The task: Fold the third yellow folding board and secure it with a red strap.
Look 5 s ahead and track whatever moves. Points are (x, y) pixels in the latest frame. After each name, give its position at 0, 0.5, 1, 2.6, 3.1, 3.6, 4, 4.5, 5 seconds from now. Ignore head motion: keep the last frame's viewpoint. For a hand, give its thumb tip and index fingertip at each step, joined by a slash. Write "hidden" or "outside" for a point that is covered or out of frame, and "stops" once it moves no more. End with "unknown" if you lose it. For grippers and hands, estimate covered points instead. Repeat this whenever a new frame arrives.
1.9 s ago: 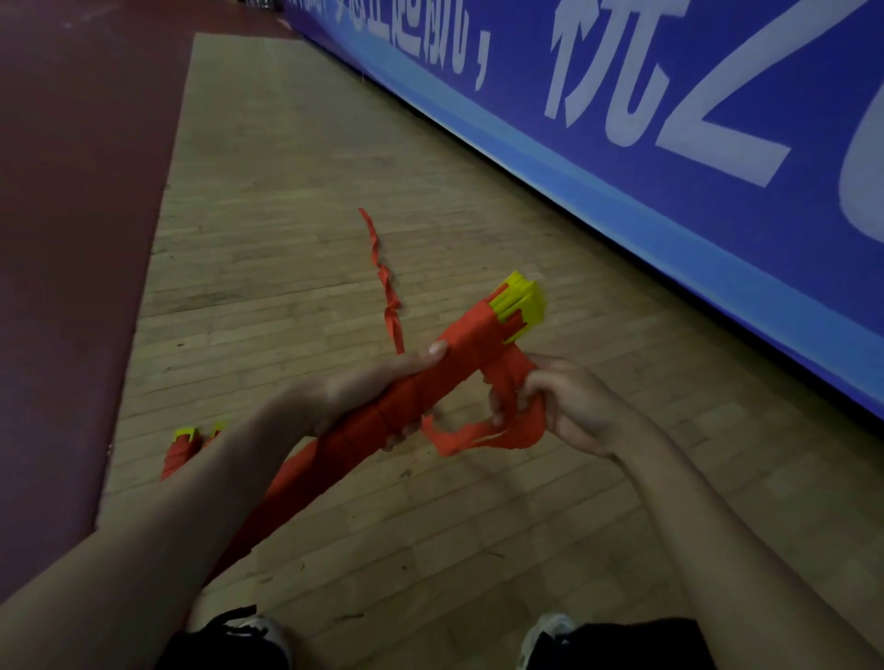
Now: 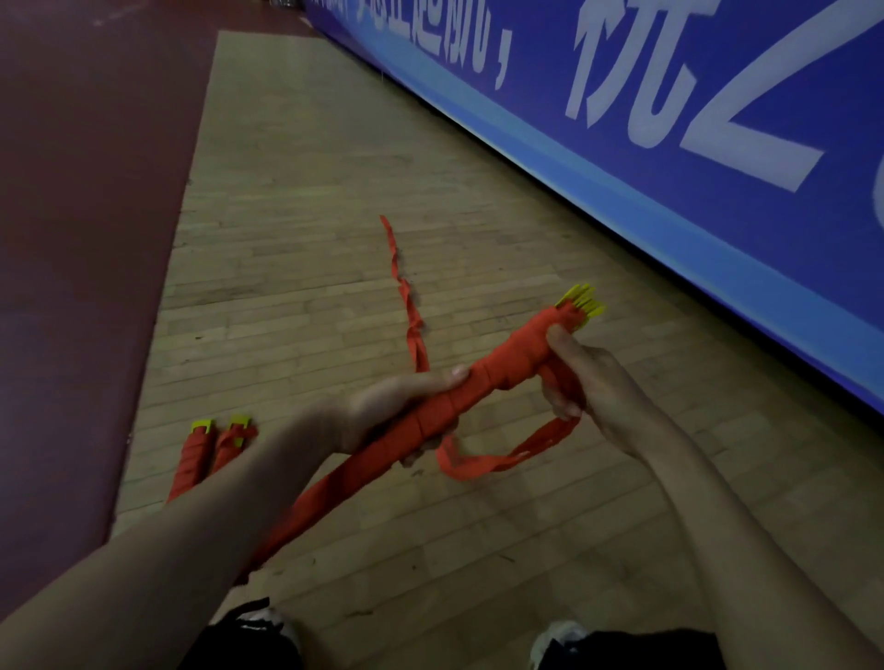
yellow folding board wrapped in red: (403, 437) (399, 430) (394, 422) (345, 455) (388, 427) (383, 428) (383, 420) (371, 402) (347, 408)
red strap: (546, 437) (554, 434) (551, 443) (529, 472) (549, 431) (543, 442) (531, 426) (528, 414) (535, 446)
right hand: (541, 325)/(535, 383) (560, 380)/(538, 399) (552, 387)/(534, 397) (508, 340)/(503, 405) (533, 334)/(518, 382) (540, 352)/(526, 404) (538, 409)/(507, 404) (505, 363)/(489, 385) (511, 324)/(491, 382)

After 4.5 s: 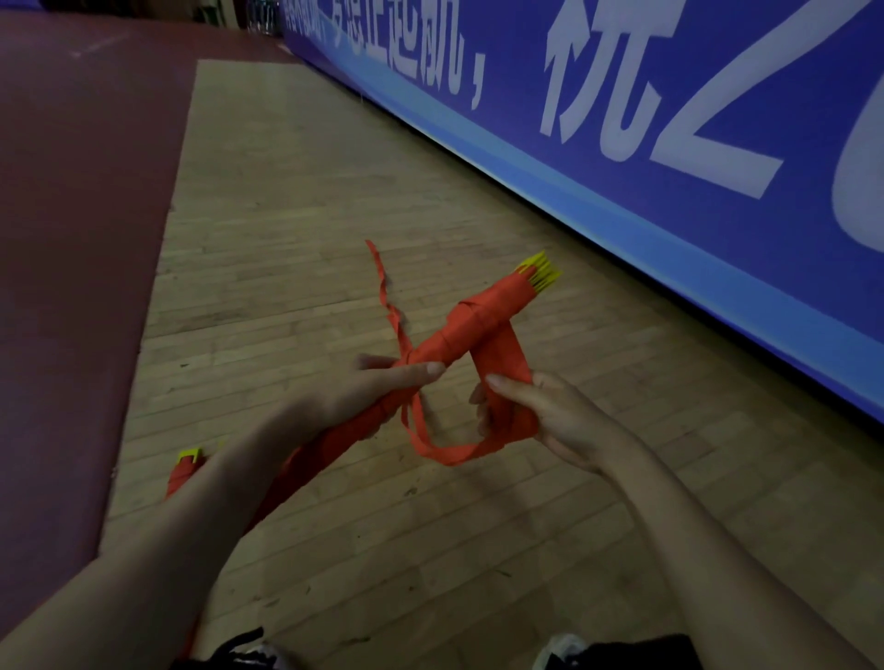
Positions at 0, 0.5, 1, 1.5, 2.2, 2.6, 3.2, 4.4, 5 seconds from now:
yellow folding board wrapped in red: (356, 426) (333, 431) (343, 478) (380, 458) (376, 435) (376, 435) (375, 424) (385, 445) (388, 437)
red strap: (511, 428) (521, 460) (527, 493) (517, 454) (515, 435) (513, 442) (514, 431) (515, 469) (532, 458)
left hand: (445, 365)/(423, 394) (460, 399)/(418, 378) (474, 455)/(452, 395) (461, 397)/(450, 424) (464, 387)/(436, 433) (465, 384)/(434, 428) (450, 365)/(430, 413) (479, 427)/(452, 413) (456, 386)/(440, 425)
right hand: (487, 379)/(472, 402) (491, 341)/(475, 398) (491, 383)/(491, 440) (489, 345)/(487, 404) (493, 374)/(479, 417) (514, 410)/(489, 399) (496, 373)/(471, 394) (489, 348)/(489, 414) (503, 385)/(485, 412)

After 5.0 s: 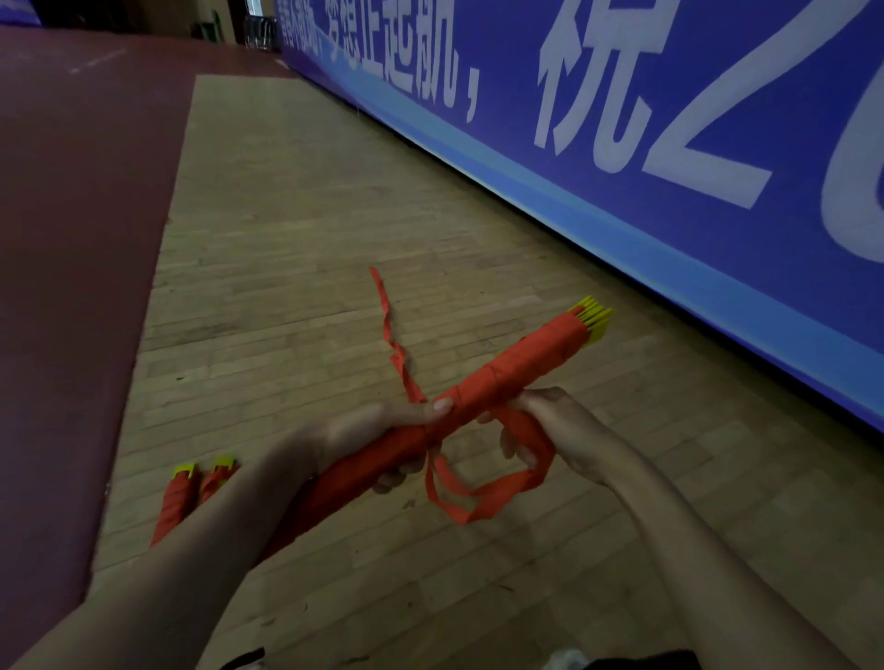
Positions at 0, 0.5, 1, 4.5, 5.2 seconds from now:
yellow folding board wrapped in red: (387, 453) (381, 439) (376, 426) (386, 443) (411, 433)
red strap: (532, 472) (531, 467) (552, 477) (526, 458) (522, 473)
right hand: (501, 398)/(484, 426) (530, 428)/(507, 430) (514, 369)/(504, 400) (509, 389)/(483, 409) (505, 355)/(494, 413)

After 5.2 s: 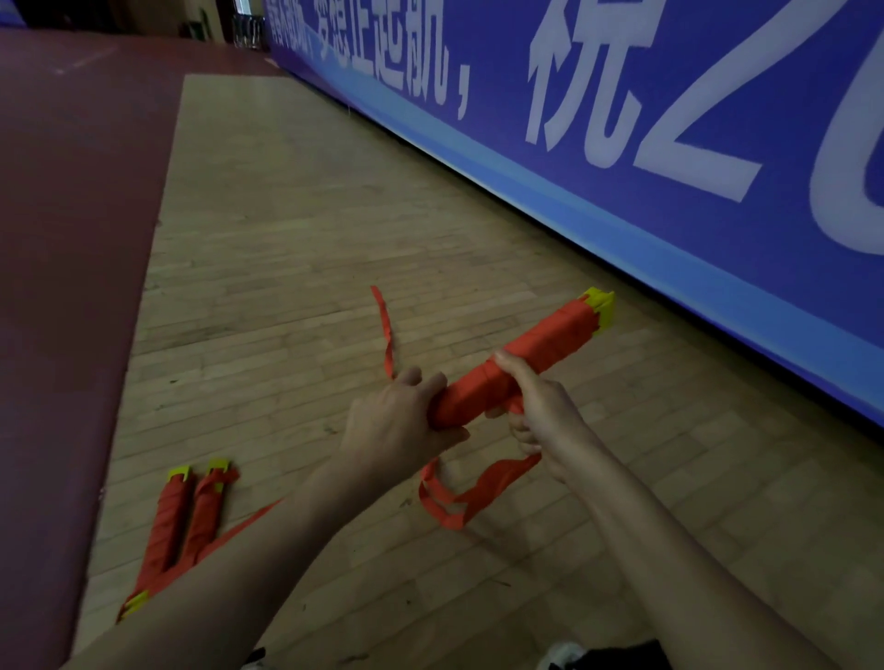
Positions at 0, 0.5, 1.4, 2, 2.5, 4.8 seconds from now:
yellow folding board wrapped in red: (403, 431) (398, 437) (407, 423) (382, 424) (403, 403) (397, 416)
red strap: (514, 468) (507, 461) (504, 447) (505, 462) (511, 467) (505, 454)
left hand: (469, 428)/(446, 384) (450, 398)/(449, 429) (459, 400)/(449, 421) (433, 386)/(433, 404) (470, 403)/(441, 358) (448, 374)/(441, 414)
right hand: (495, 351)/(486, 409) (485, 365)/(466, 407) (505, 418)/(480, 418) (490, 367)/(473, 398) (494, 365)/(484, 407) (506, 422)/(484, 406)

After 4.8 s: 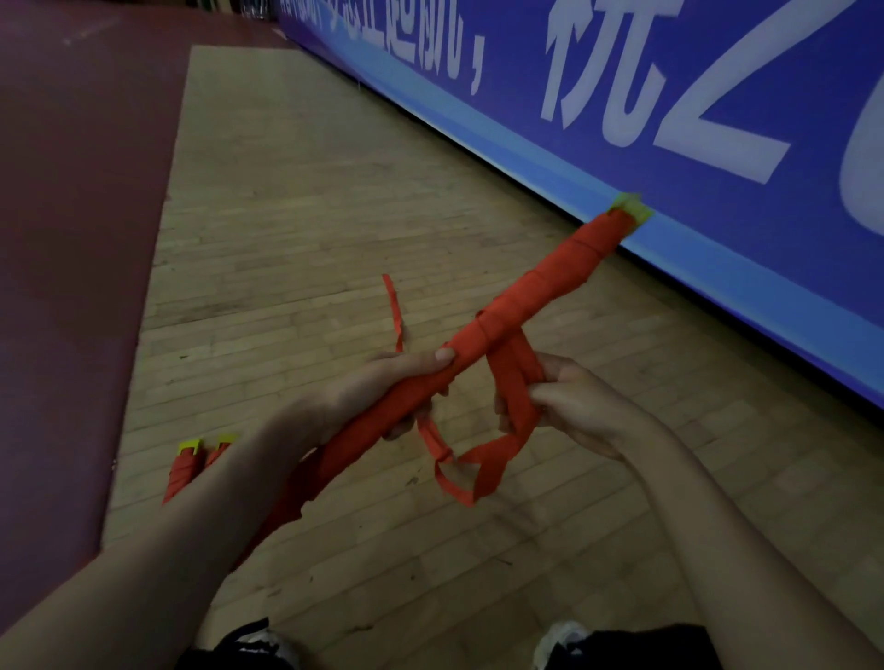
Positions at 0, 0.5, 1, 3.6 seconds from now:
red strap: (517, 435) (550, 458) (541, 444) (528, 435)
right hand: (518, 402)/(496, 386) (513, 352)/(502, 373) (490, 358)/(511, 366) (502, 388)/(492, 387)

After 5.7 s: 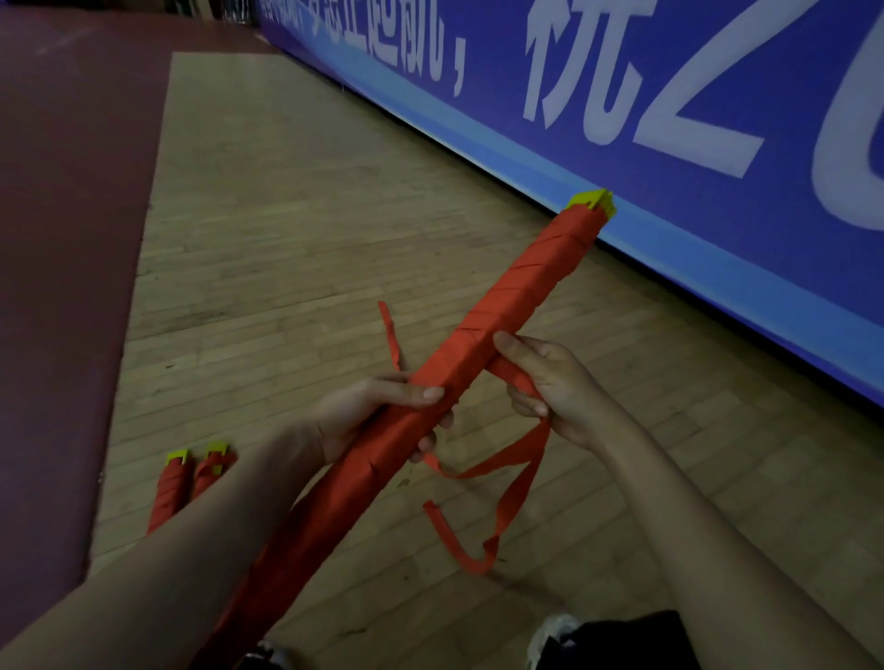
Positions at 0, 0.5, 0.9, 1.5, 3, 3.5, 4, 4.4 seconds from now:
yellow folding board wrapped in red: (421, 401) (423, 379) (426, 386) (449, 390) hidden (448, 369) (461, 383) (468, 360)
red strap: (533, 442) (550, 441) (540, 445) (511, 448) (536, 421) (533, 451) (512, 448) (510, 452)
left hand: (456, 411)/(457, 406) (437, 392)/(445, 386) (452, 387)/(452, 381) (474, 398)/(458, 343) unknown
right hand: (494, 332)/(476, 356) (491, 367)/(504, 373) (482, 343)/(500, 375) (481, 326)/(491, 372) (492, 357)/(495, 360) (475, 340)/(506, 375) (492, 321)/(494, 362) (505, 310)/(503, 341)

